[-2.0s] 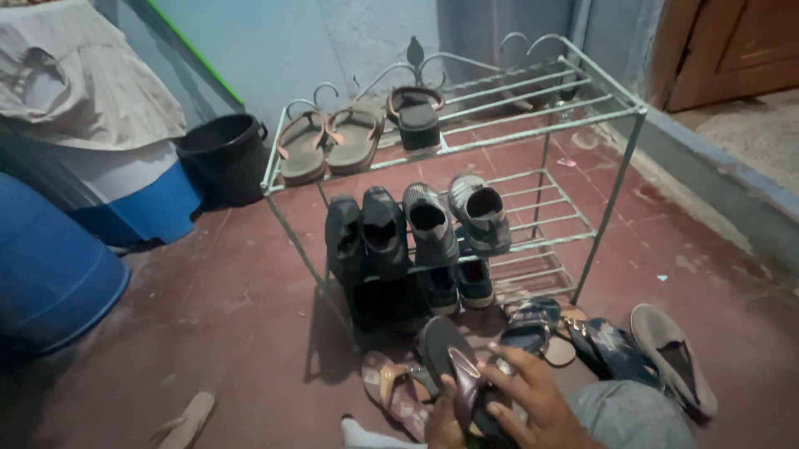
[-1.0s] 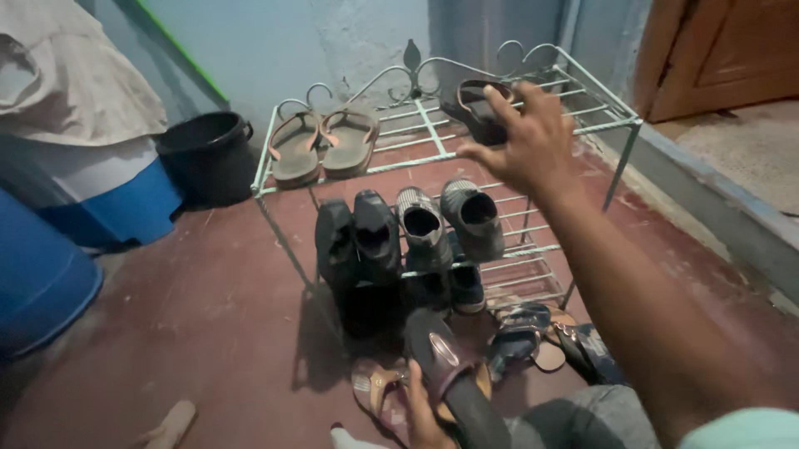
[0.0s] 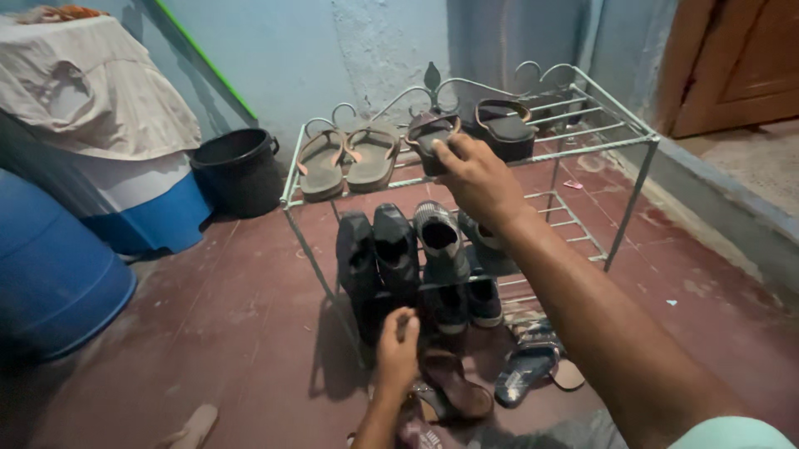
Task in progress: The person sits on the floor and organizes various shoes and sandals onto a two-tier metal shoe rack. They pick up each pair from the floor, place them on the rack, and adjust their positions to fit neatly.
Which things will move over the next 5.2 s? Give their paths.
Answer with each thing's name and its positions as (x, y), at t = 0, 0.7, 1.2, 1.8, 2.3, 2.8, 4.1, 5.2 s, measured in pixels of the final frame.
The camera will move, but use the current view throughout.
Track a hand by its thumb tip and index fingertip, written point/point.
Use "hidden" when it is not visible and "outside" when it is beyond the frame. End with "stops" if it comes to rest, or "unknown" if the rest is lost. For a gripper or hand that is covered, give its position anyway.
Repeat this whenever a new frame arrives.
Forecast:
black wedge sandal with maroon strap: (503, 127) (488, 132) (508, 153) stops
black wedge sandal with maroon strap: (433, 140) (447, 152) stops
blue patterned flip-flop: (527, 365) (527, 365) (527, 365) (544, 305) (562, 285) (510, 333) (479, 381) (512, 305)
blue patterned flip-flop: (628, 376) (628, 376) (628, 376) (628, 376) (628, 376) (637, 392) (722, 317) (608, 113)
left hand: (415, 315)/(408, 301) (410, 216)/(372, 168) (436, 368)/(433, 362) (443, 409)/(439, 399) (466, 406)/(455, 381) (474, 405)/(465, 387) (458, 416)/(446, 394) (490, 388)/(483, 372)
right hand: (440, 182)/(436, 141) (470, 168)/(494, 117) (552, 357)/(550, 347) (549, 371)/(551, 373) (547, 373)/(540, 361) (592, 356)/(571, 346) (762, 348)/(750, 336) (601, 280)/(621, 256)

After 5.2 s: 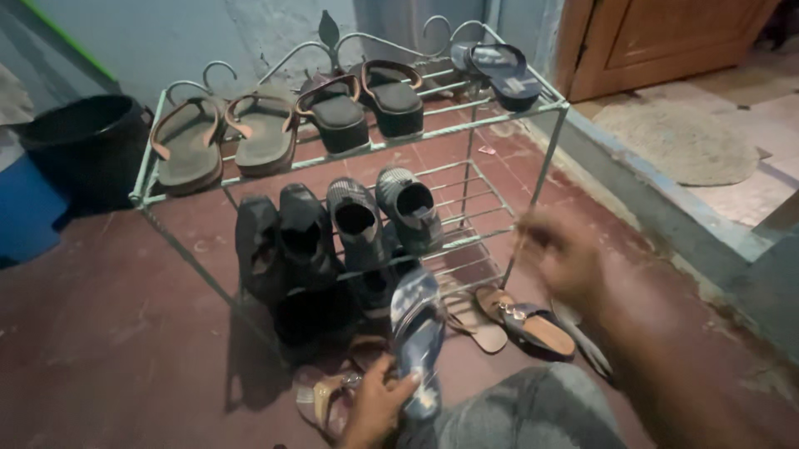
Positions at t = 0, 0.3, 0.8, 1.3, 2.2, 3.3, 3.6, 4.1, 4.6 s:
blue patterned flip-flop: (417, 339) (445, 294) (480, 90) (434, 89) hidden hidden hidden (448, 123) (448, 123)
tan sandal with dark jeweled strap: (405, 397) (405, 397) (405, 397) (405, 397) (405, 397) (410, 385) (453, 353) (386, 388) (420, 340)
left hand: (416, 379)/(408, 362) (465, 349)/(456, 338) (453, 337)/(450, 300) (363, 398)/(359, 385) (330, 416)/(327, 400) (374, 422)/(358, 388) (402, 437)/(386, 418) (411, 402)/(405, 382) (415, 396)/(407, 373)
right hand: (509, 256)/(525, 229) (479, 420)/(474, 348) (482, 171)/(494, 120) (433, 135)/(439, 113) (435, 398)/(429, 375) (448, 390)/(439, 354) (477, 375)/(472, 326) outside/(424, 389) (452, 397)/(461, 356)

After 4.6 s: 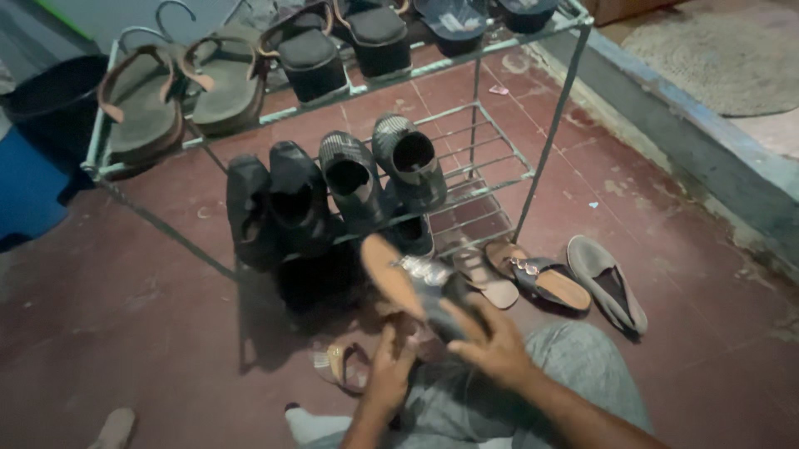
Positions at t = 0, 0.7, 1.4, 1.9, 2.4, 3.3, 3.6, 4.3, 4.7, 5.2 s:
tan sandal with dark jeweled strap: (422, 291) (446, 148) stops
pink sandal with gold strap: (385, 326) (385, 326) (395, 326) (394, 306) (498, 106) (495, 145) stops
pink sandal with gold strap: (346, 365) (346, 365) (360, 375) (367, 369) (365, 370) (374, 353) (386, 324) (454, 240) (448, 230) (448, 230)
left hand: (419, 344)/(411, 320) (365, 375)/(357, 363) (358, 379)/(337, 351) (354, 370)/(334, 346) (354, 371)/(327, 347) (361, 353)/(348, 338) (379, 343)/(360, 320) (387, 378)/(385, 366) (387, 378)/(383, 365) (423, 340)/(418, 306)
right hand: (456, 346)/(468, 304) (444, 184)/(460, 147) (409, 363)/(412, 323) (439, 348)/(429, 311) (493, 152)/(513, 128) (427, 372)/(420, 317) (418, 369)/(409, 322) (461, 270)/(464, 254) (516, 266)/(517, 247) (560, 296)/(563, 260)

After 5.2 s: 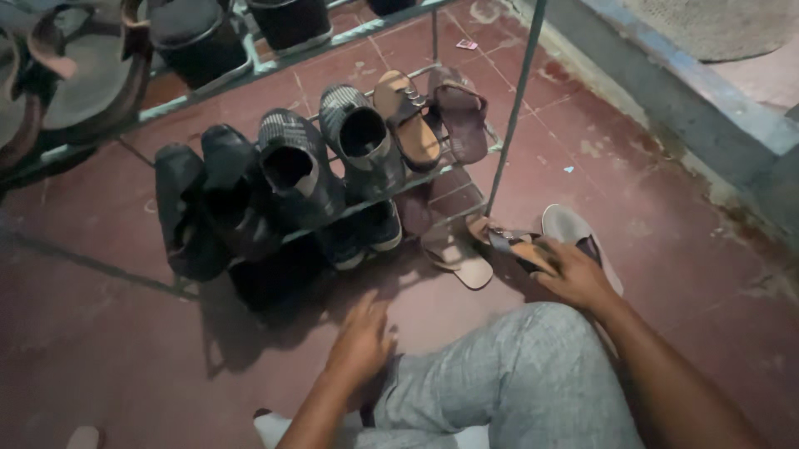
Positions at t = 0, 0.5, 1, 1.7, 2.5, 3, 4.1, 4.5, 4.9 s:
tan sandal with dark jeweled strap: (514, 247) (483, 192) (458, 192) (451, 192) stops
grey slip-on shoe: (577, 239) (577, 239) (577, 239) (577, 239) (576, 266) (415, 322) (350, 391) (331, 398) (316, 383)
left hand: (393, 336)/(386, 299) (441, 269)/(431, 261) (458, 264)/(440, 224) (438, 315)/(429, 289) (353, 372)/(349, 349) (418, 326)/(416, 302) (372, 345)/(376, 343) (391, 349)/(398, 351) (333, 372)/(321, 351)
right hand: (535, 277)/(538, 238) (479, 229)/(482, 200) (456, 227)/(456, 209) (480, 223)/(474, 207) (576, 288)/(598, 272) (481, 347)/(478, 321) (419, 396)/(408, 366) (411, 401)/(402, 361) (400, 374)/(384, 342)

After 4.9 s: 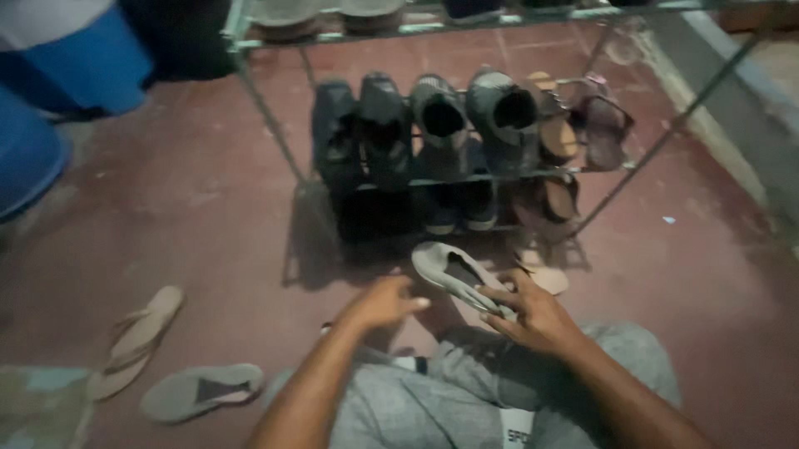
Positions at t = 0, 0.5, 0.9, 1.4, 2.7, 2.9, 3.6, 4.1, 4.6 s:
grey slip-on shoe: (202, 393) (202, 393) (202, 393) (218, 391) (462, 278) (494, 259) (504, 275) stops
olive flip-flop with peach straps: (285, 15) (285, 15) (285, 15) (285, 15) (285, 15) (285, 15) (285, 15) outside (294, 182)
left hand: (424, 302)/(413, 283) (420, 331)/(410, 316) (412, 331)/(403, 310) (252, 382)/(216, 389) (458, 302)/(459, 285) (473, 319)/(475, 284) (445, 274)/(430, 240) (415, 247)/(402, 225) (322, 237)/(311, 209)
right hand: (490, 322)/(483, 291) (504, 299)/(491, 281) (499, 300)/(493, 290) (505, 301)/(502, 294) (479, 293)/(476, 267) (516, 267)/(511, 248) (341, 85)/(317, 38) (293, 44)/(285, 31) (359, 285)/(333, 272)

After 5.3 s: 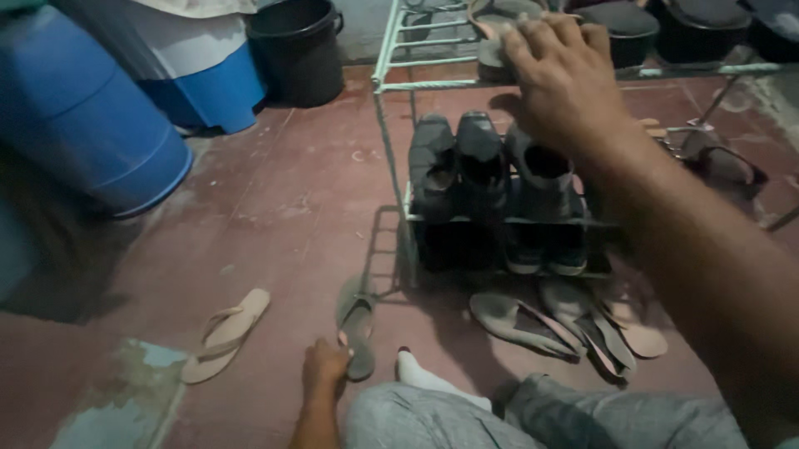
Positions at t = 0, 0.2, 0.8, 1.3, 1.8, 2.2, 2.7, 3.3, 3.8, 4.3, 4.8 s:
black wedge sandal with maroon strap: (699, 27) (699, 27) (699, 27) (699, 27) (699, 27) (699, 27) (699, 27) (681, 15) (631, 97) (480, 332) (497, 340)
black wedge sandal with maroon strap: (621, 30) (621, 30) (621, 30) (621, 30) (590, 38) (546, 157) (354, 301) (350, 322) (388, 314) stops
olive flip-flop with peach straps: (502, 35) (499, 50) (366, 282) (338, 344) (356, 327) stops
left hand: (346, 342)/(327, 347) (353, 318)/(332, 315) (369, 308)/(366, 298) (345, 365)/(312, 361) (425, 292)/(410, 274) (458, 274)/(475, 254) (350, 326)/(348, 320) (329, 329)/(306, 330) (426, 290)/(414, 275) (422, 305)/(413, 291) (474, 330)/(469, 313)
right hand: (501, 98)/(508, 41) (493, 103)/(499, 74) (418, 351)/(392, 338) (494, 230)/(482, 216) (599, 92)/(609, 36) (543, 263)/(544, 240) (492, 342)/(466, 329) (633, 76)/(690, 5) (639, 192)/(674, 147) (502, 382)/(490, 351) outside

